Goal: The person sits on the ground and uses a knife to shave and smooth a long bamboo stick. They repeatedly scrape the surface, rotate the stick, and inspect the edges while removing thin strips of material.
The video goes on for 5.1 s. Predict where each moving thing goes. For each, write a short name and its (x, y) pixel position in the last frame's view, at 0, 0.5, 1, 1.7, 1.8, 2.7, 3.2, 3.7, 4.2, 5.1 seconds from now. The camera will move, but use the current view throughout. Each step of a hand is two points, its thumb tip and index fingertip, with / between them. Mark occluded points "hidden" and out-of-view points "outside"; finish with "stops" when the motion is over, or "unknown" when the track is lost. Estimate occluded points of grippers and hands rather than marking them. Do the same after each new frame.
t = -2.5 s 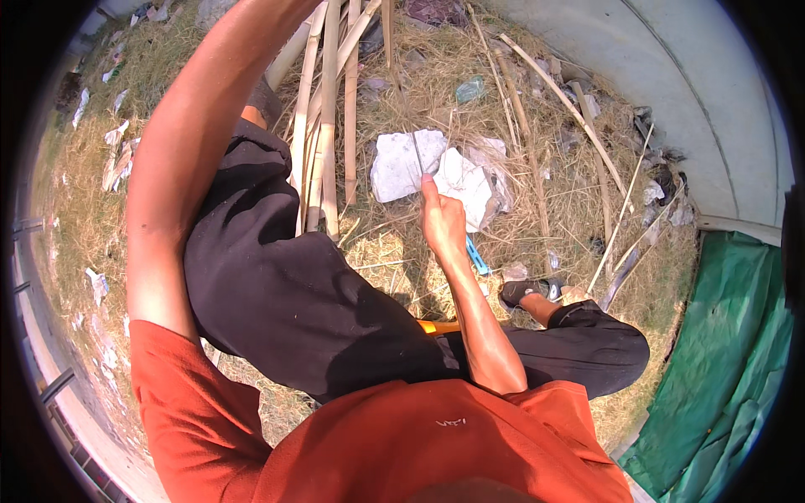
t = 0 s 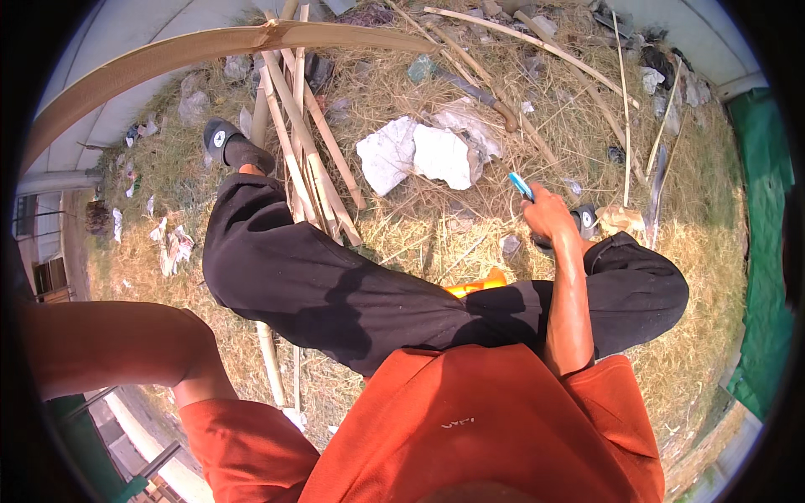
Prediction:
long split bamboo strip: hidden (246, 58) (265, 57) (313, 49) (312, 54) (269, 85) (288, 89) (280, 87) (290, 96) (367, 118)
blue-handled knife: (518, 184) (424, 124) (411, 98) (437, 120) (418, 104) (418, 96) (400, 117) (423, 105) (413, 139) (440, 154)
right hand: (528, 202)/(529, 189) (431, 165)/(439, 156) (411, 143)/(423, 139) (435, 156)/(443, 157) (421, 145)/(430, 143) (413, 125)/(420, 129) (403, 144)/(415, 146) (429, 141)/(429, 142) (413, 159)/(423, 162) (449, 176)/(445, 190)

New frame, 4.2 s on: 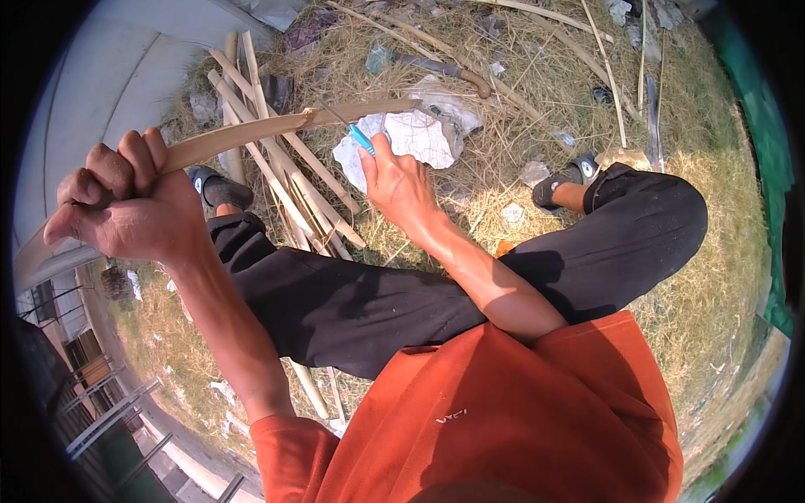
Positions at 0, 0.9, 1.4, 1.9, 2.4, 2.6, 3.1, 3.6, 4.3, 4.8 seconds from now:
long split bamboo strip: (195, 148) (209, 163) (236, 87) (275, 111) (259, 94) (275, 81) (285, 70) (257, 51) (265, 78) (216, 83)
blue-handled knife: (356, 133) (372, 138) (363, 100) (365, 123) (417, 138) (359, 108) (486, 169) (349, 94) (434, 119) (428, 125)
left hand: (41, 251)/(102, 200) (42, 221)/(145, 126) (67, 137)/(159, 87) (71, 196)/(164, 149) (71, 163)/(157, 122) (71, 147)/(166, 110) (66, 131)/(166, 103) (82, 71)/(174, 39) (73, 102)/(155, 99) unknown
right hand: (366, 153)/(379, 153) (392, 163)/(399, 177) (391, 126)/(388, 152) (384, 144)/(394, 150) (440, 166)/(439, 177) (381, 135)/(387, 151) (476, 166)/(480, 180) (371, 118)/(381, 138) (429, 120)/(436, 133) (433, 132)/(436, 151)

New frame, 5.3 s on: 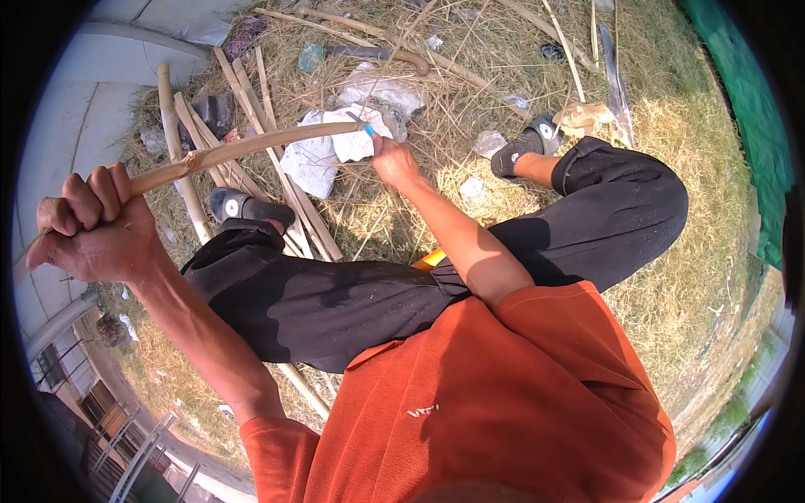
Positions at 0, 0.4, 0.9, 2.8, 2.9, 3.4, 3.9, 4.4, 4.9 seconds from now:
long split bamboo strip: (151, 180) (143, 192) (143, 185) (161, 180) (176, 168) (178, 213) (174, 203) (194, 205) (196, 207)
blue-handled knife: (369, 130) (358, 135) (366, 120) (339, 56) (265, 146) (268, 197) (287, 173) (293, 175) (298, 173)
right hand: (371, 140)/(374, 156) (362, 142)/(374, 149) (364, 134)/(369, 144) (335, 94)/(352, 103) (285, 159)/(303, 170) (287, 218)/(305, 220) (299, 195)/(316, 194) (301, 200)/(318, 192) (318, 192)/(330, 183)

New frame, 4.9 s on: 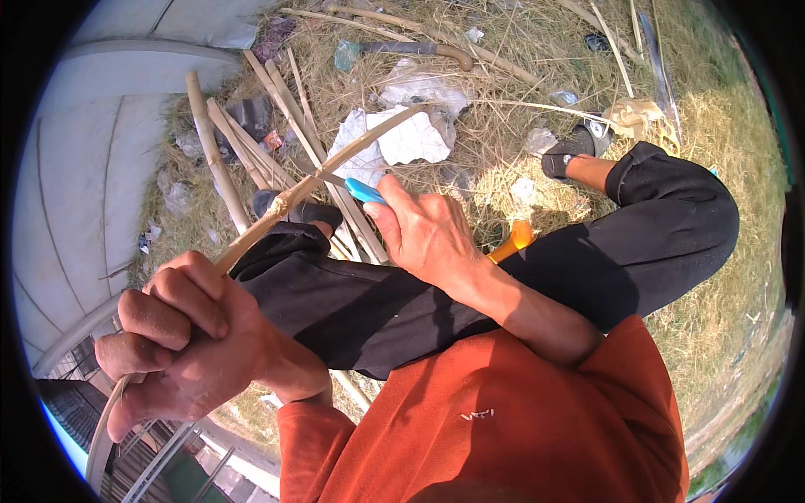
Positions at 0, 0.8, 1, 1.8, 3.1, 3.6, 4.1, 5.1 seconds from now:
long split bamboo strip: (245, 241) (225, 252) (231, 255) (213, 230) (216, 229) (254, 246) (241, 254) (254, 270)
blue-handled knife: (353, 186) (349, 205) (374, 170) (383, 195) (403, 132) (377, 189) (361, 206) (378, 199)
left hand: (120, 438)/(165, 364) (94, 396)/(140, 335) (106, 420)/(150, 357) (78, 379)/(121, 318) (78, 364)/(128, 310) (125, 422)/(170, 348) (126, 447)/(165, 373) (147, 471)/(185, 391)
right hand: (375, 207)/(388, 196) (374, 228)/(392, 230) (384, 196)/(401, 198) (410, 213)/(421, 223) (414, 143)/(417, 162) (396, 210)/(411, 216) (374, 238)/(389, 237) (402, 214)/(414, 217)

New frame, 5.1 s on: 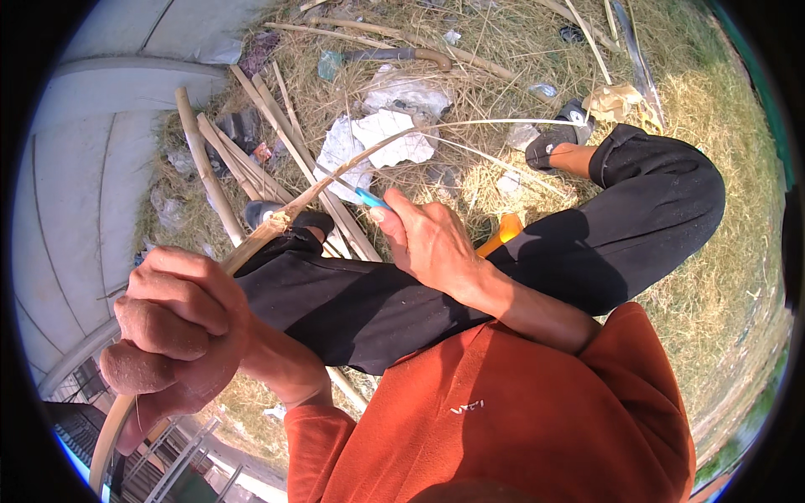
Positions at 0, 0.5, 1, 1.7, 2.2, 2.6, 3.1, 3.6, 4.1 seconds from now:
long split bamboo strip: (244, 251) (232, 239) (230, 230) (222, 247) (215, 239) (211, 253) (218, 246) (221, 248) (221, 252)
blue-handled knife: (364, 194) (413, 154) (428, 149) (354, 181) (479, 174) (334, 205) (446, 161) (334, 184) (435, 161)
left hand: (137, 454)/(176, 368) (117, 419)/(157, 344) (103, 391)/(148, 324) (91, 387)/(137, 314) (89, 344)/(133, 283) (93, 369)/(132, 301) (88, 346)/(130, 287) (93, 371)/(136, 305) (95, 370)/(137, 298)
right hand: (387, 206)/(400, 210) (417, 162)/(427, 168) (433, 156)/(438, 166) (367, 198)/(380, 194) (471, 177)/(478, 181) (348, 234)/(364, 231) (450, 173)/(458, 177) (353, 207)/(367, 201) (441, 164)/(452, 164)

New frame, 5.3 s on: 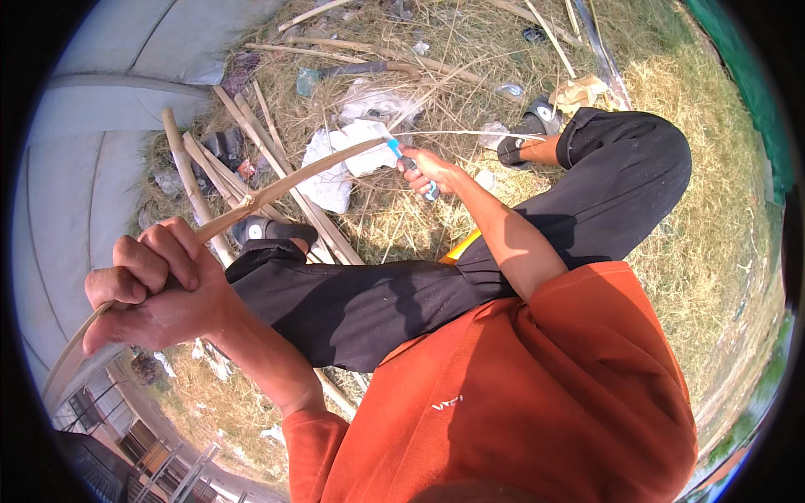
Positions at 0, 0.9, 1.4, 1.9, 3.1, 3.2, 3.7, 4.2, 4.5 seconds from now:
long split bamboo strip: (216, 226) (214, 224) (225, 225) (227, 229) (221, 214) (222, 218) (229, 217) (230, 220) (240, 229)
blue-handled knife: (394, 146) (297, 191) (365, 173) (326, 197) (308, 209) (311, 207) (340, 189) (393, 165) (389, 163)
left hand: (89, 353)/(141, 300) (96, 374)/(144, 307) (103, 379)/(152, 309) (111, 400)/(158, 327) (99, 373)/(146, 298) (102, 378)/(148, 306) (103, 378)/(156, 304) (109, 387)/(156, 309) (124, 412)/(172, 329)
right hand: (402, 147)/(401, 169) (329, 219)/(329, 201) (382, 199)/(384, 184) (355, 220)/(356, 199) (330, 244)/(332, 219) (337, 237)/(336, 215) (364, 212)/(365, 200) (396, 173)/(402, 167) (395, 176)/(401, 169)

